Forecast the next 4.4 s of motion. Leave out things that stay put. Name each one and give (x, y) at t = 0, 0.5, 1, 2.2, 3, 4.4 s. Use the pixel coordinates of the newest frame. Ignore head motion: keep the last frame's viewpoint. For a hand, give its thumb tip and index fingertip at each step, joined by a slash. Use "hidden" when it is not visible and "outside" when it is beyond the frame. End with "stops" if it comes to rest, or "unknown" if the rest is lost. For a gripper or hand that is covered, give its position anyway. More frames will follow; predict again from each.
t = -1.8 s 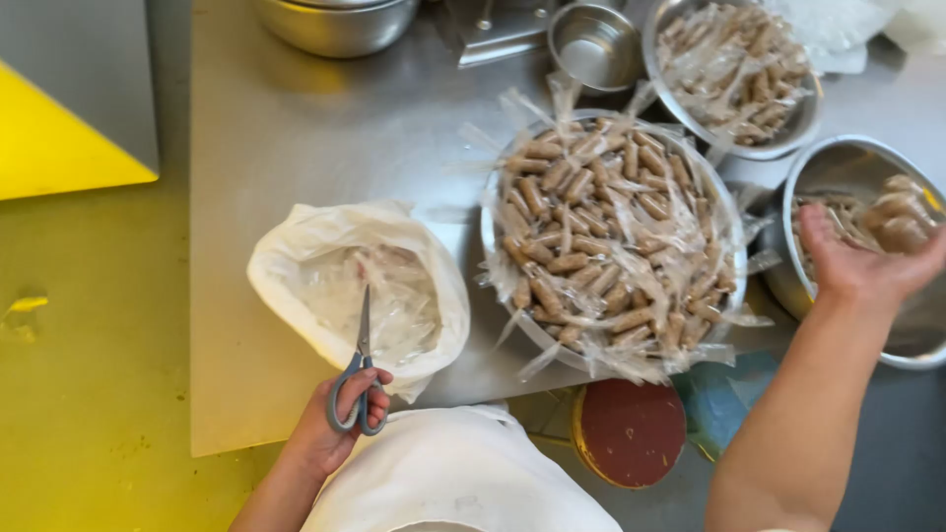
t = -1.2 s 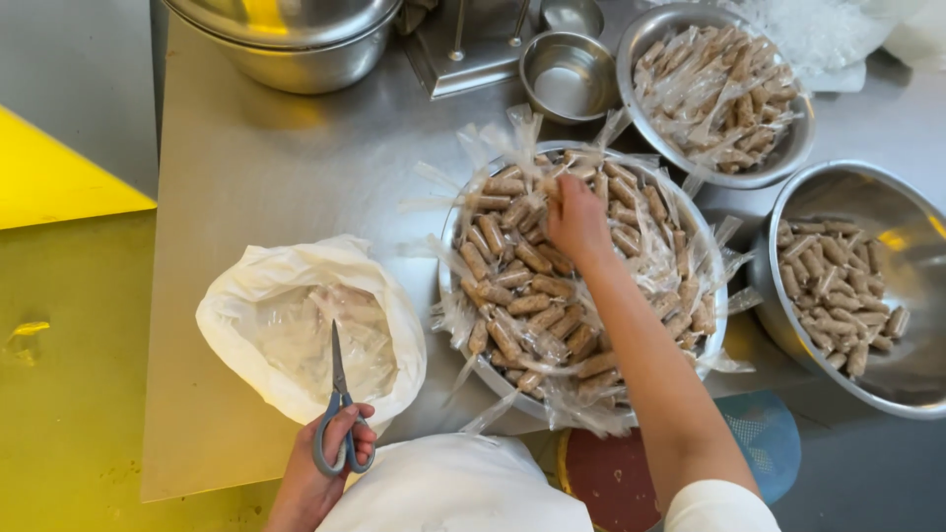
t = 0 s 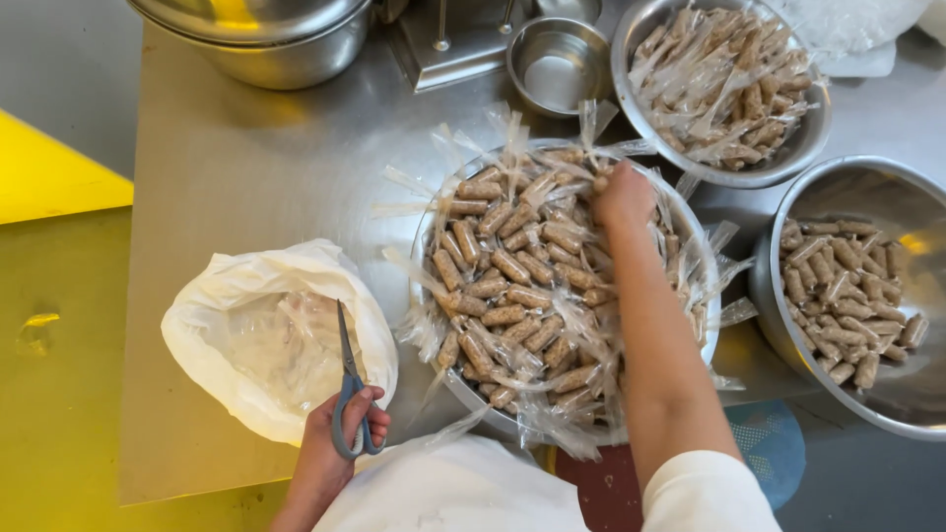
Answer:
gray-handled scissors: (352, 378) (349, 382) (334, 389) (286, 447) stops
bunch of wrapped brown rolls: (605, 182) (670, 203) (660, 192) (352, 328) (352, 349) (362, 369)
left hand: (368, 390)/(384, 396) (367, 394)/(381, 399) (353, 398)/(368, 403) (284, 492)/(277, 480) (282, 492)/(279, 487) (282, 490)/(288, 493)
right hand: (605, 196)/(619, 182) (650, 194)/(656, 195) (639, 193)/(652, 173) (350, 377)/(346, 327) (356, 390)/(348, 345) (377, 377)/(367, 365)

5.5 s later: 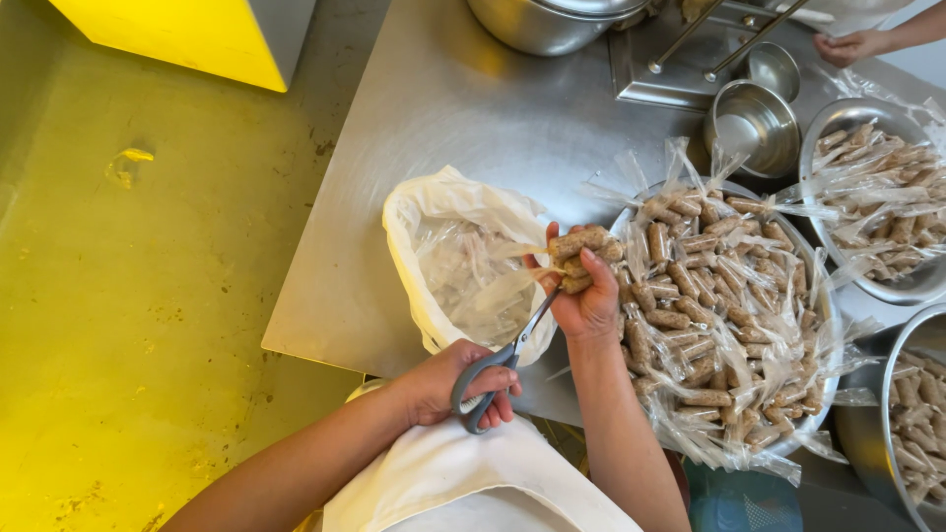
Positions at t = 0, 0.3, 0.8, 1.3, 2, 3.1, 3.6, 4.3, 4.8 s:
gray-handled scissors: (511, 352) (510, 354) (509, 349) (501, 348) (504, 344) (496, 354) (492, 343) (492, 330) (526, 326)
bunch of wrapped brown rolls: (582, 256) (574, 264) (571, 269) (572, 273) (561, 287) (567, 289) (571, 290) hidden hidden
left hand: (519, 380)/(515, 394) (518, 381)/(516, 399) (518, 375)/(516, 393) (512, 369)/(506, 386) (516, 373)/(514, 388) (505, 374)/(505, 393) (499, 363)/(502, 380) (498, 346)/(502, 362) (538, 340)/(541, 355)
right hand: (583, 253)/(588, 231) (579, 260)/(581, 237) (573, 263)/(575, 246) (571, 260)/(575, 259) (544, 273)/(563, 282) (567, 269)/(572, 276) (574, 275)/(578, 278) (750, 308)/(748, 297) (850, 312)/(839, 287)

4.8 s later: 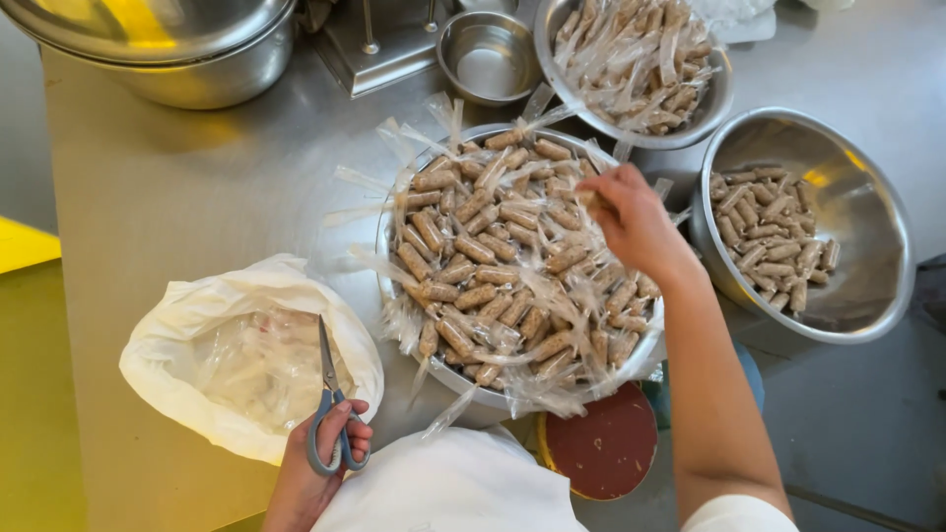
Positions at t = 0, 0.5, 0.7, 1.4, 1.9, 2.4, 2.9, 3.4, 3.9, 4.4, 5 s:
gray-handled scissors: (331, 393) (320, 390) (236, 420) (286, 400) (305, 395) (320, 402) (266, 434) (278, 454) (281, 460) (270, 461) (279, 455)
bunch of wrapped brown rolls: (594, 198) (569, 273) (576, 269) (485, 229) (480, 247) (482, 230) (539, 212) (361, 339) (356, 357) (344, 365) (341, 358)
left hand: (348, 402)/(367, 409) (341, 399)/(358, 400) (267, 420)/(279, 421) (313, 409)/(322, 408) (330, 405)/(336, 405) (345, 417)/(346, 415) (290, 461)/(289, 451) (284, 498)/(275, 486) (288, 506)/(279, 499) (276, 507)/(271, 506) (280, 501)/(286, 490)
right hand: (594, 211)/(575, 192) (569, 293)/(550, 267) (574, 289)/(561, 262) (489, 244)/(477, 217) (482, 270)/(493, 252) (465, 249)/(492, 207) (509, 239)/(535, 199) (357, 388)/(352, 338) (353, 400)/(350, 363) (349, 412)/(341, 375) (335, 393)/(340, 352)

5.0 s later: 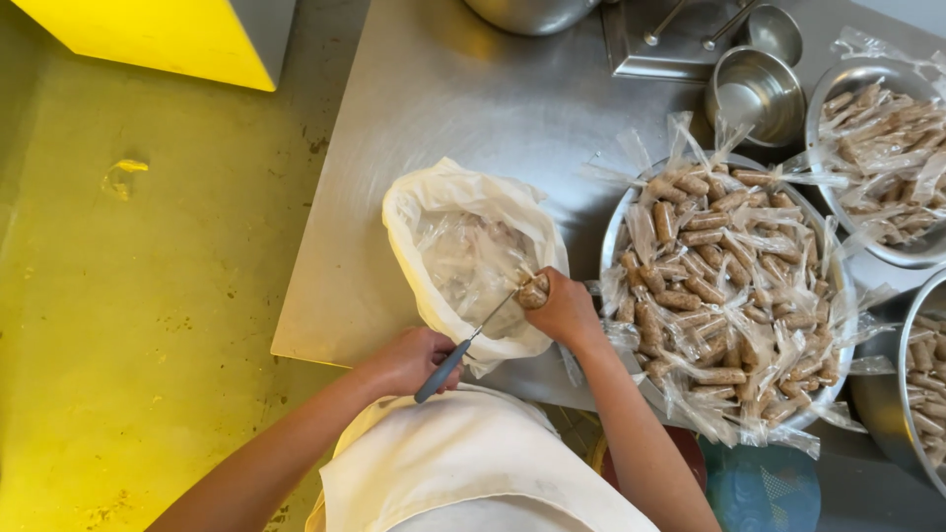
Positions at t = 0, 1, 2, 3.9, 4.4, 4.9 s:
gray-handled scissors: (467, 341) (493, 328) (520, 340) (472, 316) (499, 315) (527, 319)
bunch of wrapped brown rolls: (532, 290) (586, 252) (599, 251) outside hidden hidden
left hand: (458, 378)/(458, 372) (493, 362)/(503, 378) (528, 364)/(525, 383) (483, 331)/(490, 347) (510, 327)/(518, 342) (541, 330)/(547, 344)
right hand: (517, 316)/(529, 285) (573, 251)/(577, 230) (600, 244)/(595, 224) outside (769, 253)/(768, 233) (698, 245)/(695, 219)

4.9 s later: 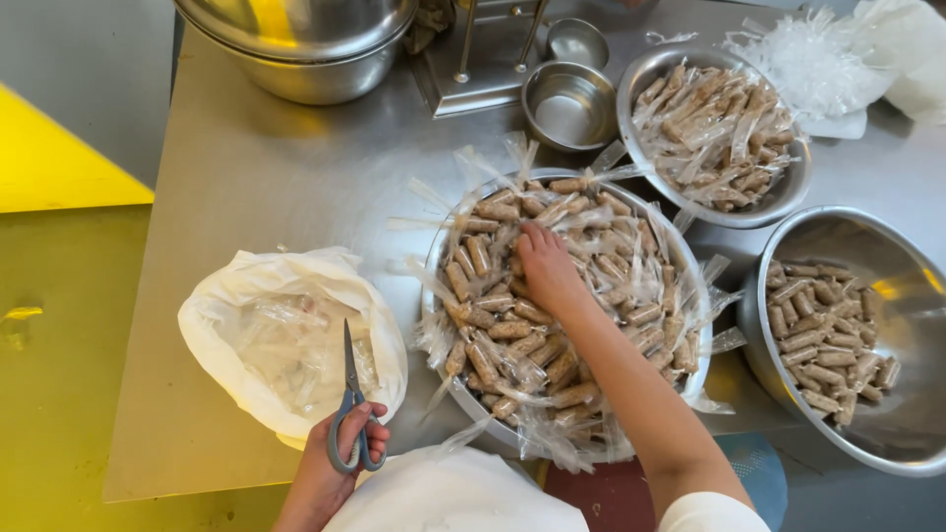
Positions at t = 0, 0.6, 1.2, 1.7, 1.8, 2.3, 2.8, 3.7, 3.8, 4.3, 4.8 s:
gray-handled scissors: (352, 393) (362, 390) (369, 388) (333, 391) (342, 396) (317, 422) (293, 443) (286, 444) (285, 439) (278, 447) (277, 448)
bunch of wrapped brown rolls: (523, 244) (589, 254) (628, 233) (625, 247) (648, 246) (399, 334) (355, 365) (347, 368) (343, 374) (348, 372) (343, 391)
left hand: (365, 402)/(384, 412) (376, 401)/(392, 410) (384, 400)/(399, 410) (355, 413)/(368, 413) (361, 430)/(368, 418) (318, 469)/(302, 460) (293, 483)/(283, 482) (290, 483)/(286, 486) (290, 475)/(289, 481) (270, 490)/(282, 486) (280, 482)/(285, 489)
right hand: (533, 264)/(521, 240) (568, 275)/(586, 255) (604, 256)/(611, 240) (601, 256)/(611, 244) (621, 251)/(631, 246) (391, 371)/(397, 325) (355, 394)/(354, 355) (341, 406)/(346, 365) (340, 408)/(344, 366) (349, 397)/(347, 361) (349, 416)/(347, 383)

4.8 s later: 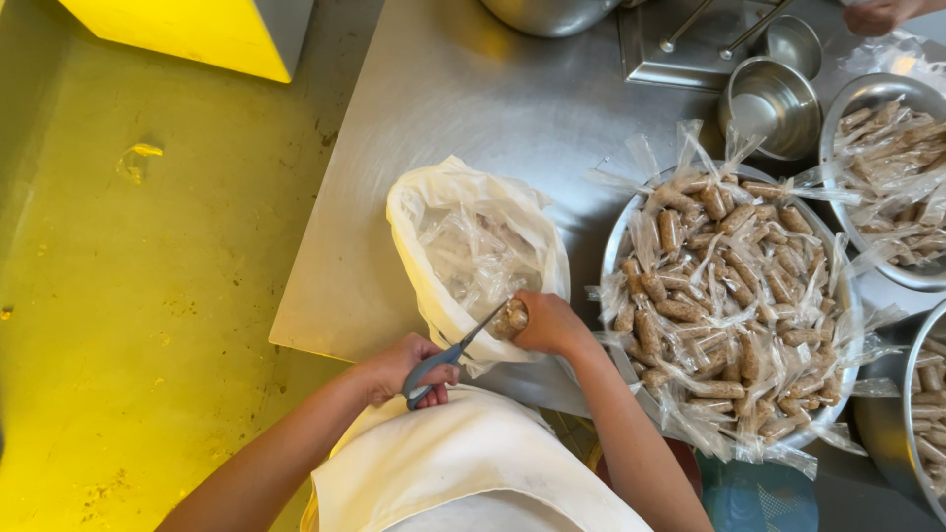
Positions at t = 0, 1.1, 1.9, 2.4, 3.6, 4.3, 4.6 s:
gray-handled scissors: (457, 349) (526, 351) (518, 353) (515, 352) (497, 337) (378, 221) (382, 202)
bunch of wrapped brown rolls: (507, 318) (596, 240) (596, 253) (592, 260) (594, 280) hidden hidden
left hand: (459, 379)/(455, 386) (528, 381)/(529, 401) (526, 382)/(524, 399) (524, 378)/(524, 395) (507, 358)/(507, 375) (403, 253)/(369, 229) (405, 239)/(386, 200)
right hand: (512, 342)/(509, 311) (594, 236)/(591, 219) (594, 249)/(590, 230) (588, 256)/(585, 240) (592, 274)/(595, 264) (656, 329)/(685, 303) (556, 296)/(556, 258)

